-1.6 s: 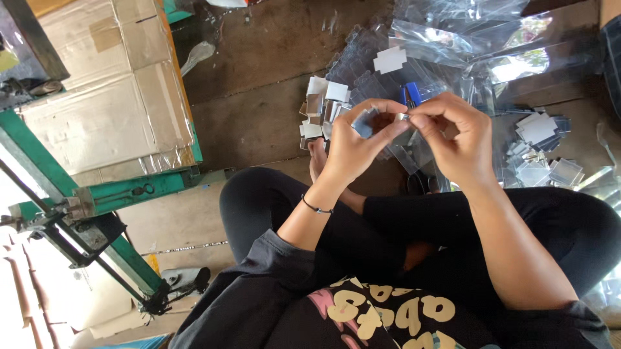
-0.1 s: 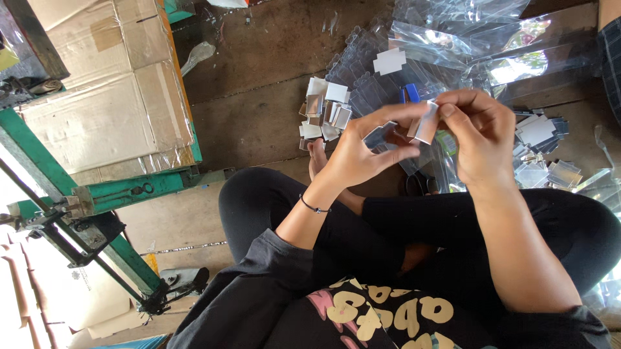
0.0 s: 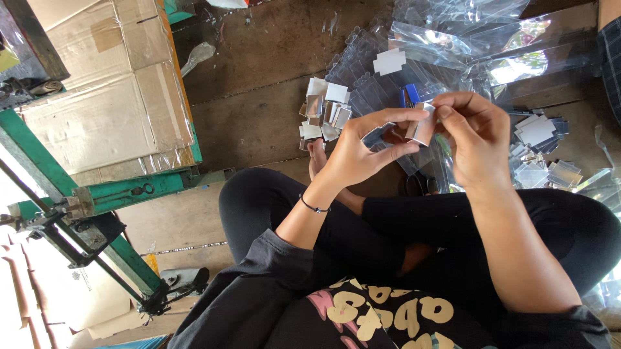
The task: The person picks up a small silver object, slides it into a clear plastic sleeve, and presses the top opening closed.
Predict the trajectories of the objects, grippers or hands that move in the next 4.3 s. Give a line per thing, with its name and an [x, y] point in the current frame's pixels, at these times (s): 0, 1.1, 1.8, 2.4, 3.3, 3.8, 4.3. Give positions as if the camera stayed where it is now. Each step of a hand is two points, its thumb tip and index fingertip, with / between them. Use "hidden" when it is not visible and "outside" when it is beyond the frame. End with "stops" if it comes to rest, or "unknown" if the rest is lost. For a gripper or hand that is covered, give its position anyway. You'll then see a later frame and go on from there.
small folded silver card piece: [423, 124] [372, 138] [403, 123] [399, 114] [398, 115] [401, 114] [401, 129]
left hand: [418, 150]/[424, 114] [346, 87]/[413, 127] [396, 124]/[394, 102] [401, 123]/[404, 101] [403, 124]/[403, 102] [397, 118]/[396, 109] [400, 124]/[401, 104]
right hand: [442, 109]/[438, 103] [378, 166]/[381, 110] [398, 143]/[411, 93] [412, 116]/[416, 100] [413, 117]/[410, 106] [411, 114]/[417, 89] [415, 122]/[413, 104]

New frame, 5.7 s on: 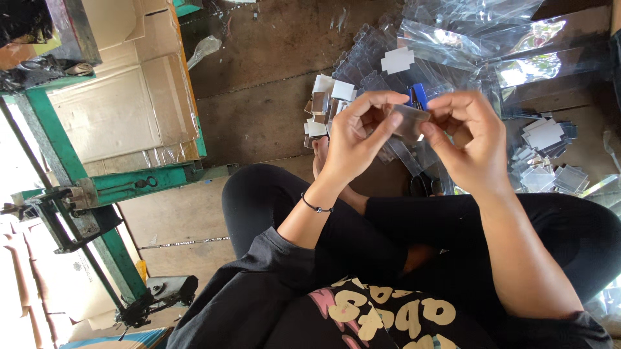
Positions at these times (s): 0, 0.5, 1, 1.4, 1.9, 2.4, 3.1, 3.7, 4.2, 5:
small folded silver card piece: [409, 122] [413, 120] [409, 117] [345, 132] [331, 134] stops
clear plastic sleeve: hidden hidden hidden hidden hidden [524, 73] [513, 55] [415, 110] [329, 88] [341, 99]
left hand: [400, 116]/[404, 98] [406, 125]/[409, 111] [402, 118]/[406, 113] [314, 76]/[292, 52] [302, 77]/[293, 57] [313, 84]/[305, 65] [316, 86]/[311, 71] [357, 148]/[387, 80] [331, 79]/[342, 50] [325, 93]/[320, 102]
right hand: [422, 124]/[432, 108] [422, 123]/[421, 111] [414, 114]/[412, 111] [353, 131]/[361, 117] [496, 94]/[517, 81] [530, 83]/[524, 63] [550, 43]/[531, 34] [416, 93]/[418, 69] [343, 163]/[373, 97] [396, 82]/[389, 72]

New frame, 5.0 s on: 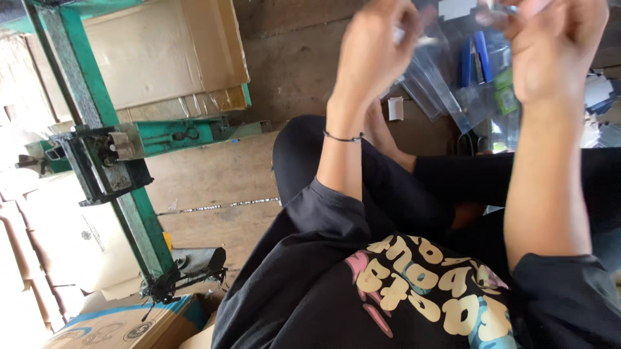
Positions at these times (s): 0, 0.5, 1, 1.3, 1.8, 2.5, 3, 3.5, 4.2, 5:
small folded silver card piece: [395, 108] [398, 106] [475, 81] [535, 58] [595, 40] [471, 124] [429, 139] [404, 148] [562, 48] [584, 45]
clear plastic sleeve: [448, 24] [385, 15] [452, 24] [538, 64] [514, 82] [512, 82] [470, 76] [477, 82] [519, 99] [539, 103]
left hand: [426, 18]/[414, 30] outside/[358, 4] [450, 5]/outside [518, 45]/[532, 67] [469, 100]/[529, 25] [506, 60]/[505, 51] [460, 22]/[462, 26] [457, 19]/[453, 21] [515, 64]/[523, 38] [523, 52]/[540, 45]
right hand: outside [401, 105]/[408, 108] [477, 84]/[472, 79] [544, 51]/[559, 26] [595, 34]/[603, 23] [533, 48]/[530, 46] [421, 139]/[416, 140] [407, 134]/[405, 138] [533, 51]/[539, 53] [517, 73]/[542, 38]

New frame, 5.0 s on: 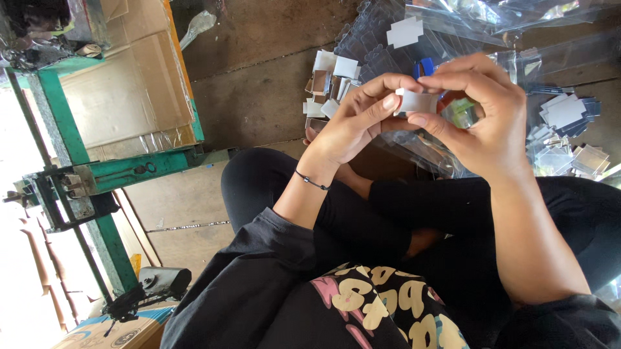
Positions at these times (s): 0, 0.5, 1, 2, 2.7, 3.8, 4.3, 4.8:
small folded silver card piece: [416, 103] [411, 99] [415, 94] outside [502, 113] [493, 165] [496, 173] [469, 156]
clear plastic sleeve: [422, 145] [416, 146] [418, 141] [439, 113] [424, 161] [435, 184] [434, 184] [442, 172]
left hand: [396, 99]/[418, 90] [401, 93]/[412, 92] [400, 101]/[410, 101] [424, 101]/[425, 96] [423, 155]/[435, 149] [438, 171]/[447, 200] [436, 166]/[448, 199] [427, 138]/[455, 114]
right hand: [409, 114]/[424, 82] [407, 101]/[418, 97] [424, 93]/[433, 79] outside [520, 111]/[525, 77] [521, 197]/[515, 147] [525, 183]/[493, 154] [523, 182]/[500, 167]

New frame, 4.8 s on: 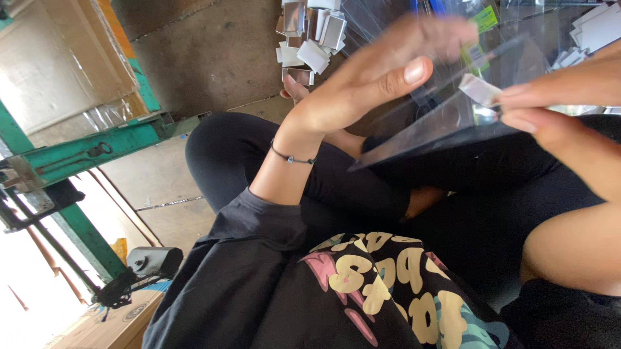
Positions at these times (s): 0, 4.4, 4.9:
small folded silver card piece: [481, 92] [450, 75] [502, 65]
left hand: [425, 71]/[467, 30] [417, 101]/[423, 57] [362, 79]/[390, 70]
right hand: [548, 119]/[520, 102] [442, 93]/[414, 37] [560, 49]/[546, 55]

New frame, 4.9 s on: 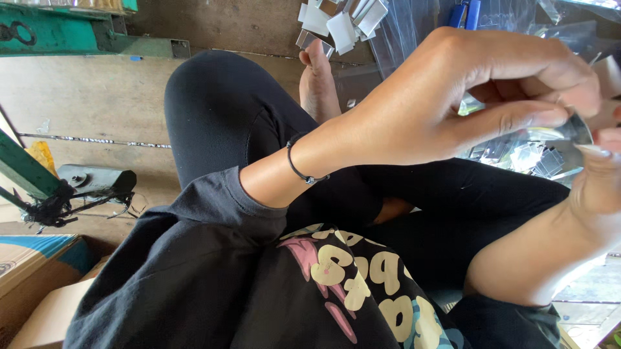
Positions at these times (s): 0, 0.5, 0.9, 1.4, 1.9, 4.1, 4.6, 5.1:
small folded silver card piece: [580, 134] [576, 122] [561, 134] [553, 126] [550, 111] hidden hidden hidden
clear plastic sleeve: hidden hidden hidden hidden hidden [466, 207] [465, 196] [518, 168]
left hand: [570, 117]/[586, 117] [571, 132]/[596, 109] [570, 144]/[562, 113] [560, 120]/[550, 123] [545, 86]/[523, 107] [559, 179]/[548, 181] [577, 147]/[549, 156] [586, 115]/[562, 114]
right hand: [581, 130]/[555, 127] [583, 139]/[582, 139] [567, 167]/[568, 130] [567, 133]/[555, 122] [560, 125]/[555, 114] unknown

